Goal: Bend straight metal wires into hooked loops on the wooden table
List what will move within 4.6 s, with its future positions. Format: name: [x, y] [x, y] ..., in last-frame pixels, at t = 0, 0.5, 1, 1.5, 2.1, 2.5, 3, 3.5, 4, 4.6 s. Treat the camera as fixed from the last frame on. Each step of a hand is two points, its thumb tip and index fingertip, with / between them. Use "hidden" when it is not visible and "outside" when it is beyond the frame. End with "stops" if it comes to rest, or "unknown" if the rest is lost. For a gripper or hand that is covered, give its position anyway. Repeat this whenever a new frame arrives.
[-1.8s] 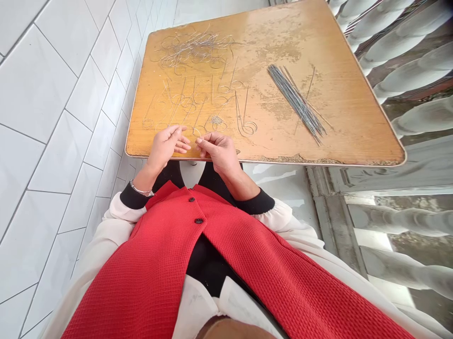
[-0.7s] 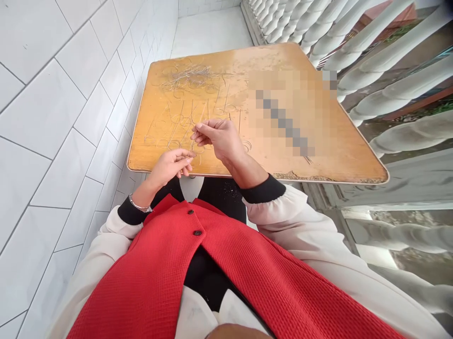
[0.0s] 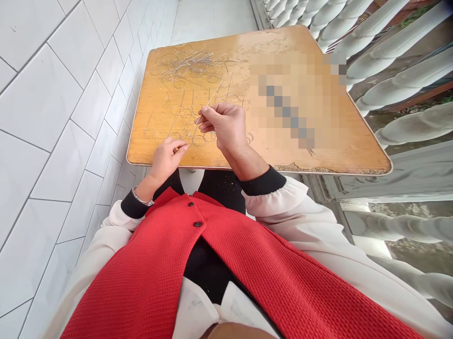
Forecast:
hooked metal wire: [194, 135] [191, 134] [188, 136] [187, 137] [184, 136] [175, 128] [151, 119] [143, 102] [155, 101] [156, 95]
hooked metal wire: hidden hidden [197, 100] [200, 118] [196, 113] [198, 124] [197, 133] stops
left hand: [186, 146]/[187, 150] [189, 142]/[190, 150] [186, 140]/[188, 147] [186, 143]/[188, 138] [186, 142]/[185, 137] [175, 136]/[172, 133] [152, 129]/[150, 126] [143, 115]/[141, 113] [154, 112]/[153, 108] [155, 113]/[161, 108]
right hand: [195, 104]/[200, 118] [187, 108]/[194, 116] [188, 113]/[191, 121] [186, 135]/[190, 140] [186, 133]/[189, 139] [191, 135]/[191, 143] [189, 145]/[189, 150] [189, 147]/[189, 153] stops

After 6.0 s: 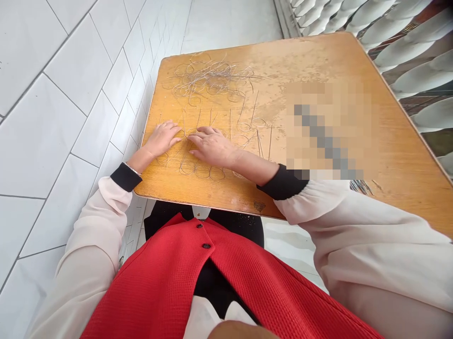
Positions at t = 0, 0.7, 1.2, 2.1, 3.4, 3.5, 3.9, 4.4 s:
hooked metal wire: [198, 124] [209, 127] [207, 127] [208, 124] [219, 110] stops
left hand: [178, 140]/[182, 132] [179, 138]/[186, 133] [191, 142]/[197, 134] [200, 133]/[202, 138] [207, 137]/[215, 125] [211, 136]/[219, 124] [217, 139]/[224, 130] [218, 141]/[222, 131]
right hand: [190, 151]/[185, 141] [226, 140]/[215, 140] [224, 136]/[210, 135] [218, 135]/[207, 133] [238, 132]/[229, 125] [242, 134]/[234, 129] [235, 131]/[231, 135] [237, 125]/[233, 129]

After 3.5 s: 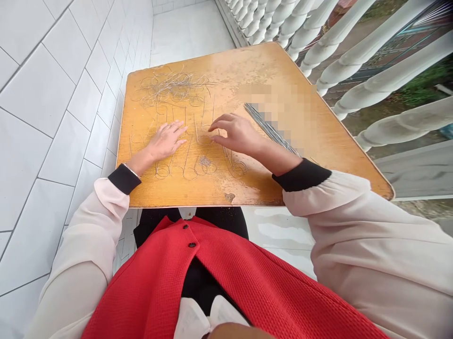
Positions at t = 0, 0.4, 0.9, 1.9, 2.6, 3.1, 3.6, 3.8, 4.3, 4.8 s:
hooked metal wire: [186, 163] [186, 163] [186, 163] [186, 163] [185, 155] [192, 136] [214, 145] [211, 150] [206, 148] [197, 129]
left hand: [182, 141]/[188, 129] [189, 142]/[194, 134] [190, 144]/[192, 135] [177, 154]/[179, 157] [179, 149]/[183, 147] [183, 134]/[182, 142] [203, 160]/[203, 161] [204, 161]/[199, 156] [195, 165]/[196, 170] [192, 147]/[192, 140]
right hand: [208, 136]/[201, 132] [203, 134]/[201, 138] [203, 128]/[201, 132] [202, 148]/[199, 152] [192, 154]/[191, 159] [206, 134]/[193, 132] [232, 154]/[217, 153] [214, 171]/[203, 166] [212, 142]/[211, 148] [202, 137]/[200, 142]

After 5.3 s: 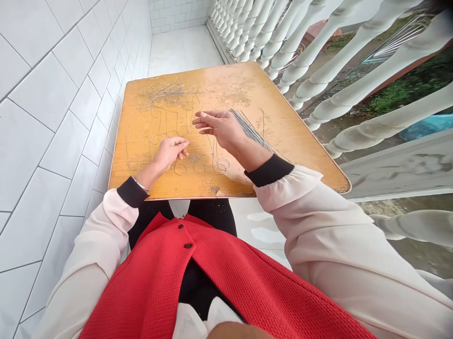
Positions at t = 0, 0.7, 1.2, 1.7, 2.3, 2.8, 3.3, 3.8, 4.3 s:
left hand: [188, 143]/[190, 146] [191, 147]/[195, 149] [191, 149]/[196, 152] [191, 147]/[195, 149] [186, 148]/[187, 150] [186, 152]/[189, 153] [193, 152]/[197, 155] [196, 156]/[203, 157] [197, 157]/[203, 158]
right hand: [198, 113]/[196, 118] [196, 113]/[197, 119] [190, 109]/[198, 122] [199, 99]/[199, 119] [199, 138]/[200, 140] [200, 172]/[199, 171] [193, 134]/[194, 139] [191, 138]/[195, 137] [194, 132]/[194, 134]

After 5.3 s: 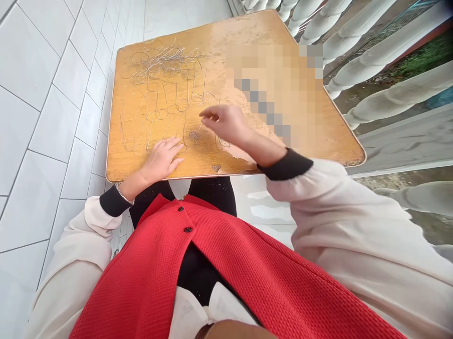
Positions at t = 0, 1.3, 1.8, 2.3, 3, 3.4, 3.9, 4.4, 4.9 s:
hooked metal wire: [222, 117] [222, 117] [222, 117] [222, 117] [222, 117] [229, 125] [231, 123] [233, 119] [233, 117]
left hand: [179, 159]/[184, 148] [186, 163]/[188, 149] [193, 162]/[193, 144] [201, 158]/[202, 141] [207, 156]/[200, 138] [213, 160]/[213, 145] [216, 160]/[217, 143] stops
right hand: [197, 121]/[196, 121] [211, 160]/[202, 153] [209, 157]/[198, 150] [217, 146]/[204, 140] [242, 139]/[229, 135] [235, 144]/[227, 143] [230, 142]/[223, 145] [227, 131]/[214, 129] [236, 133]/[217, 129]

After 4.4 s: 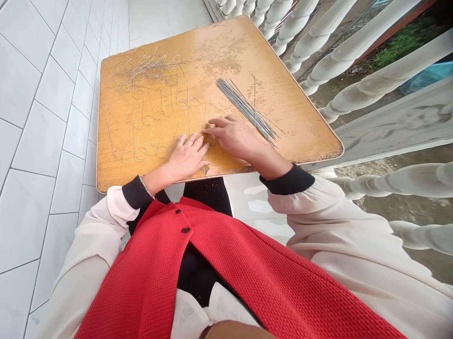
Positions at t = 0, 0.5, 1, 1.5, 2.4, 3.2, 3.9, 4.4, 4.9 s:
hooked metal wire: [214, 122] [216, 120] [213, 122] [210, 124] [201, 126] stops
hooked metal wire: [205, 118] [206, 125] [204, 122] [199, 123] [194, 131] stops
hooked metal wire: [112, 141] [112, 141] [112, 141] [112, 141] [112, 141] [117, 151] [117, 152] stops
left hand: [207, 161]/[207, 143] [209, 162]/[205, 144] [213, 162]/[210, 141] [219, 161]/[206, 139] [142, 156]/[143, 150] [115, 163]/[120, 154] [115, 164]/[122, 157] [121, 165]/[123, 161] [115, 159]/[121, 151]
right hand: [214, 133]/[202, 132] [223, 134]/[205, 131] [219, 146]/[208, 139] [220, 144]/[209, 137] [211, 137]/[197, 132] [126, 156]/[130, 157] [129, 145]/[129, 148] [128, 151]/[126, 153] [124, 165]/[123, 167]

